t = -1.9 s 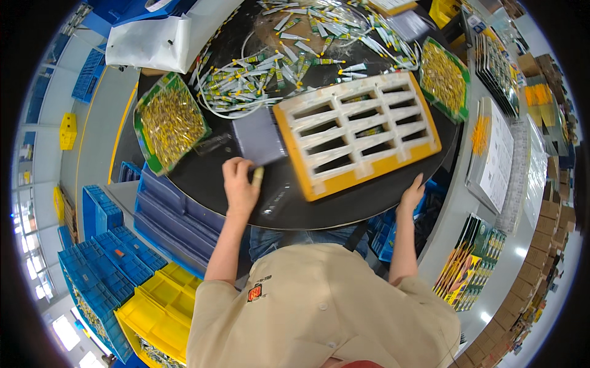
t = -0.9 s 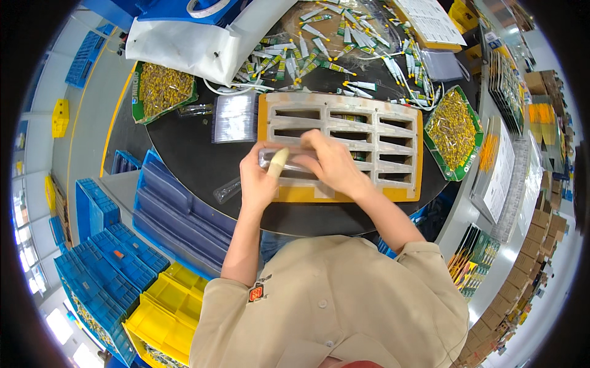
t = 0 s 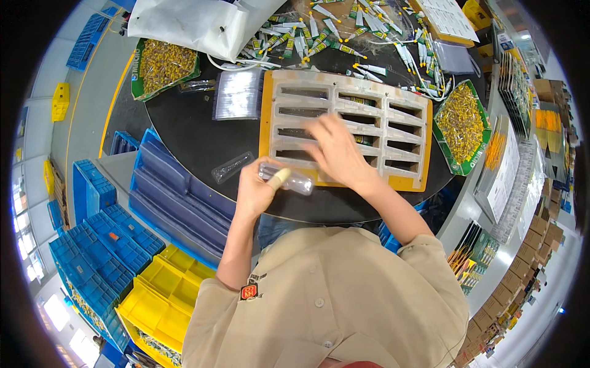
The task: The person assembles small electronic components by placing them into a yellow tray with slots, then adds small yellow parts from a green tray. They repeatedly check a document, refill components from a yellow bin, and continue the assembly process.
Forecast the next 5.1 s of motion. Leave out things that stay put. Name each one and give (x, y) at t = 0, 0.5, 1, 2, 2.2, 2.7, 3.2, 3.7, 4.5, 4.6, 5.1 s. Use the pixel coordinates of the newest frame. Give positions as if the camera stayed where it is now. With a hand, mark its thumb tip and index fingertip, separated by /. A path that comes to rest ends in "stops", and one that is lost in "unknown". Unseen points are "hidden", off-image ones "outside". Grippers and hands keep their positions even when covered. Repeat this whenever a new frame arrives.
small stack of clear blisters: (287, 178) (332, 147) (337, 161) (386, 152) (386, 167) (379, 179) (323, 172) (207, 148) stops
glue tube with yellow cap: (372, 68) (372, 68) (372, 68) (372, 68) (372, 68) (372, 68) (372, 68) (366, 61) (361, 99) stops
glue tube with yellow cap: hidden hidden hidden hidden hidden hidden hidden (344, 51) (339, 59) (324, 80) (310, 91)
glue tube with yellow cap: hidden hidden hidden hidden hidden hidden hidden hidden (311, 58) (317, 100) (310, 114)
left hand: (289, 165)/(286, 169) (338, 139)/(330, 144) (340, 149)/(334, 153) (392, 136)/(383, 145) (391, 140)/(380, 152) (389, 161)/(380, 167) (318, 167)/(326, 160) (226, 101)/(213, 94) (306, 66)/(308, 57) (306, 100)/(312, 91) (296, 134)/(308, 114)
right hand: (305, 150)/(304, 139) (351, 116)/(350, 108) (355, 143)/(351, 129) (400, 126)/(397, 118) (401, 143)/(396, 135) (396, 156)/(396, 149) (400, 158)/(401, 150) (368, 68)/(369, 63) (340, 68)/(338, 58) (336, 89)/(331, 81) (350, 63)/(354, 60)

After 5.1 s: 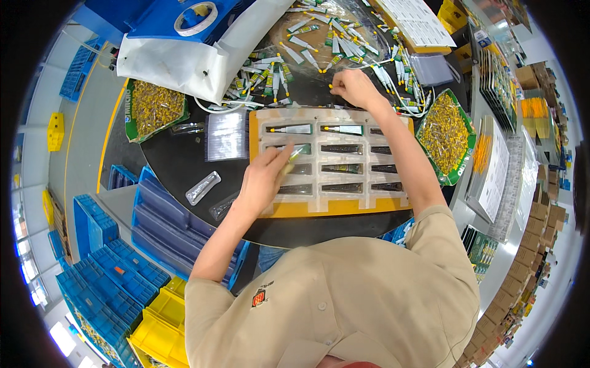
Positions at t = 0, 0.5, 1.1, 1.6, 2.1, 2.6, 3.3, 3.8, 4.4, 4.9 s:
glue tube with yellow cap: hidden hidden (298, 87) (348, 146) (342, 148) stops
glue tube with yellow cap: hidden hidden (272, 72) (346, 188) stops
glue tube with yellow cap: hidden hidden hidden hidden (338, 61) (384, 134) stops
glue tube with yellow cap: hidden hidden hidden hidden hidden (309, 64) (325, 146) (332, 156) (339, 168) (339, 168)
glue tube with yellow cap: hidden hidden hidden hidden hidden hidden (388, 77) (382, 66) (383, 168) (390, 168)
glue tube with yellow cap: hidden hidden hidden hidden hidden hidden hidden hidden (332, 50) (376, 175)
left hand: (285, 169)/(293, 149) (284, 201)/(298, 189) (278, 89)/(276, 77) (332, 198)/(345, 190) (310, 159)/(301, 124) (297, 62)/(312, 52) (331, 144)/(336, 139) (347, 170)/(356, 146) (338, 71)/(340, 60) (376, 176)/(389, 171)
right hand: (330, 92)/(333, 88) (275, 133)/(275, 128) (292, 81)/(298, 72) (357, 144)/(355, 139) (339, 65)/(339, 56) (385, 121)/(385, 119) (396, 155)/(396, 151) (373, 71)/(379, 67) (382, 161)/(384, 155) (426, 132)/(428, 120)

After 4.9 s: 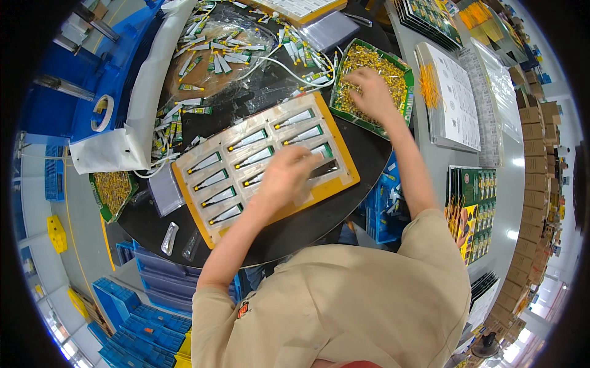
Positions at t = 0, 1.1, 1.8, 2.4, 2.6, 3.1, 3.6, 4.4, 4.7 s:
glue tube with yellow cap: (302, 166) (320, 172) stops
bunch of yellow nozzles: hidden hidden (379, 83) (305, 116) (220, 184) (205, 207) (211, 191) (235, 198) (227, 195)
left hand: (304, 167)/(314, 156) (355, 119)/(360, 93) (382, 83)/(382, 68) (294, 135)/(297, 125) (219, 191)/(220, 186) (205, 221)/(209, 218) (208, 202)/(208, 191) (227, 207)/(226, 199) (223, 206)/(222, 198)
right hand: (348, 95)/(343, 82) (384, 87)/(380, 81) (388, 84)/(385, 79) (315, 123)/(313, 116) (266, 152)/(264, 147) (223, 160)/(219, 157) (261, 138)/(259, 132) (268, 179)/(265, 176) (272, 172)/(269, 166)

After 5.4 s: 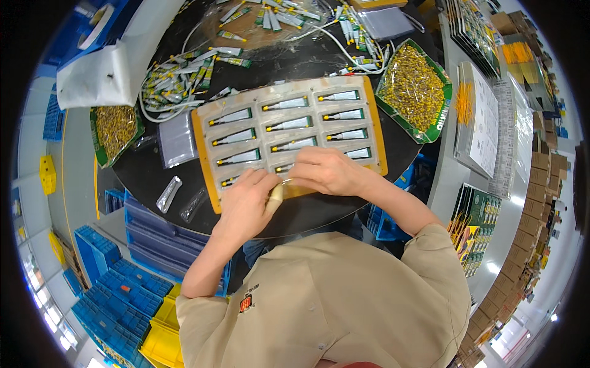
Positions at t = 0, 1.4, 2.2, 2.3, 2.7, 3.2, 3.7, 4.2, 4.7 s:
printed backing card: (478, 120) (478, 120) (478, 120) (478, 120) (478, 120) (478, 120) (479, 118) (485, 102) (316, 130)
left hand: (275, 191)/(277, 183) (206, 180)/(205, 173) (222, 108)/(222, 100) (220, 109)/(221, 103) (229, 115)/(231, 108) (220, 130)/(225, 110) (192, 129)/(190, 111) (129, 118)/(106, 110) (155, 114)/(137, 98)
right hand: (294, 187)/(295, 178) (251, 155)/(252, 150) (363, 137)/(362, 132) (366, 145)/(366, 138) (355, 130)/(355, 109) (456, 115)/(465, 108) (474, 125)/(478, 128) (478, 127)/(483, 127) (387, 193)/(374, 186)

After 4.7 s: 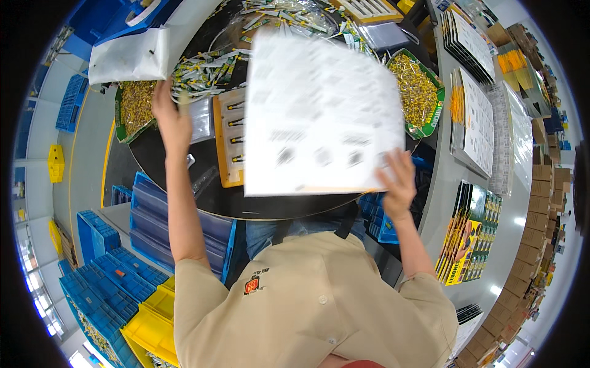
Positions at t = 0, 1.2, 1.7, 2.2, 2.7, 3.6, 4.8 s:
yellow slotted tray: (300, 134) (203, 132) (151, 90) (363, 3) stops
second yellow slotted tray: (371, 9) (383, 49) (332, 120) (298, 126) stops
green tray of yellow nozzles: (415, 92) (321, 167) (166, 149) (147, 127) stops
second green tray of yellow nozzles: (140, 109) hidden (412, 60) (411, 90) stops
second small stack of clear blisters: hidden hidden (243, 158) (206, 155) (236, 137) (252, 174) (299, 167)
printed backing card: (321, 120) outside stops
left hand: (184, 92)/(170, 76) (323, 164)/(328, 146) (238, 168)/(233, 163) (203, 168)/(199, 160) (238, 132)/(235, 133) (251, 164)/(249, 169) (294, 153)/(291, 157)
right hand: (386, 177)/(373, 168) (364, 212)/(361, 222) (408, 145)/(405, 148) (378, 168)/(395, 162) (253, 134)/(252, 122) (258, 140)/(260, 132) (306, 135)/(305, 125)

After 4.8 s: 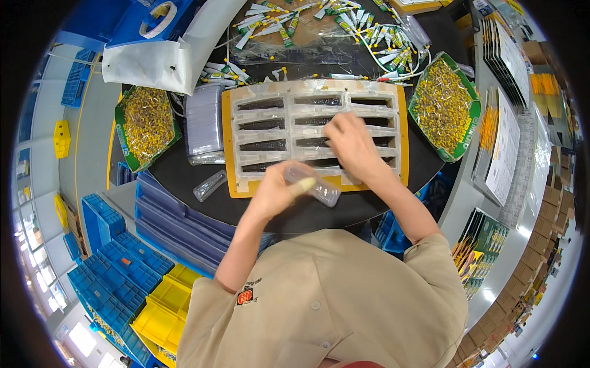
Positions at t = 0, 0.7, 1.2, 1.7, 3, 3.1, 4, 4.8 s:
second small stack of clear blisters: (313, 186) (355, 158) (354, 173) (302, 197) hidden hidden hidden (204, 186)
glue tube with yellow cap: hidden hidden hidden hidden (338, 17) (338, 21) (318, 102) (320, 101)
glue tube with yellow cap: hidden hidden hidden hidden (299, 44) (298, 49) (271, 124) (271, 123)
left hand: (309, 171)/(305, 172) (350, 145)/(346, 146) (352, 162)/(346, 166) (284, 182)/(292, 176) (275, 50)/(282, 41) (272, 57)/(279, 48) (251, 120)/(257, 108) (268, 165)/(267, 153)
right hand: (324, 150)/(324, 139) (377, 101)/(378, 87) (369, 160)/(366, 148) (379, 157)/(379, 153) (335, 25)/(340, 19) (330, 29)/(336, 23) (322, 87)/(315, 79) (297, 64)/(301, 60)

